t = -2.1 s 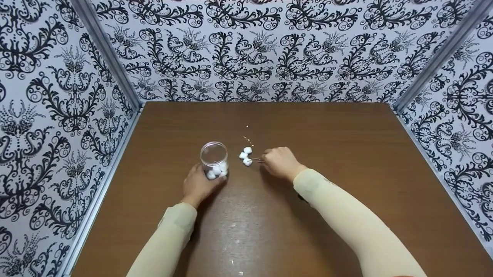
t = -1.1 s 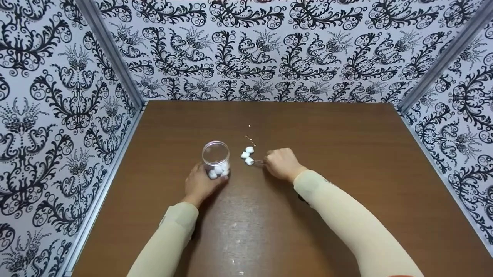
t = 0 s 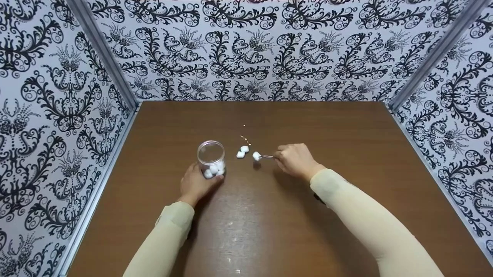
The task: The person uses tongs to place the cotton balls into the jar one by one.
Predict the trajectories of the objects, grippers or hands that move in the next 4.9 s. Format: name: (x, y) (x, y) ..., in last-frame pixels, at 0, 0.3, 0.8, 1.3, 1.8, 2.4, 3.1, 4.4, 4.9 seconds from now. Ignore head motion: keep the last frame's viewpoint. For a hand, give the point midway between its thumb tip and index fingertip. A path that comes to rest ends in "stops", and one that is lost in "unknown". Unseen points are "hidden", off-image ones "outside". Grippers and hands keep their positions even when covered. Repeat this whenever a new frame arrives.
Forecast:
small metal tongs: (269, 157) (267, 156) (258, 152) (241, 145) (229, 149) (241, 147) (261, 152) (253, 150) (251, 154)
white cotton ball: (257, 155) (255, 155) (245, 151) (227, 145) (216, 149) hidden hidden hidden hidden
right hand: (278, 160) (276, 160) (267, 154) (251, 149) (240, 152) (250, 151) (271, 156) (262, 155) (259, 159)

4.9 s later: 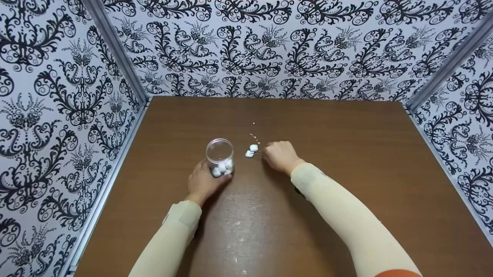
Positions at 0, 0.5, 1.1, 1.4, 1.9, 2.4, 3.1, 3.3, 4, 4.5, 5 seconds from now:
small metal tongs: (260, 153) (260, 154) (268, 154) (273, 154) (272, 151) (256, 143) (237, 148) (237, 149) (256, 147) (266, 148) (270, 148)
white cotton ball: (250, 154) (250, 154) (257, 156) (261, 155) (259, 152) (243, 144) (225, 149) (226, 153) hidden hidden hidden
right hand: (268, 159) (271, 158) (277, 158) (281, 158) (280, 155) (265, 147) (248, 151) (248, 153) (264, 151) (275, 152) (279, 153)

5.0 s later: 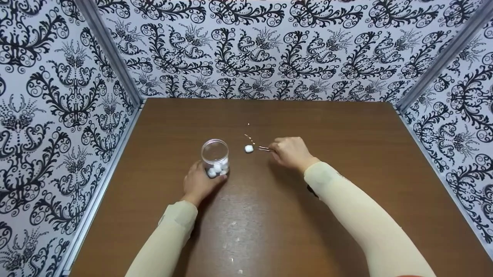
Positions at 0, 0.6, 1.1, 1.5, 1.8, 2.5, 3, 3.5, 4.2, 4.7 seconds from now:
small metal tongs: (265, 148) (263, 147) (258, 148) (257, 150) (260, 148) (269, 150) (260, 148) (247, 142) (229, 148) (230, 148)
white cotton ball: (249, 148) (249, 148) (249, 148) (249, 148) (250, 147) (258, 150) (248, 146) (234, 140) (217, 148) hidden
right hand: (274, 153) (271, 151) (268, 152) (268, 153) (271, 152) (278, 153) (269, 151) (256, 145) (240, 152) (241, 152)

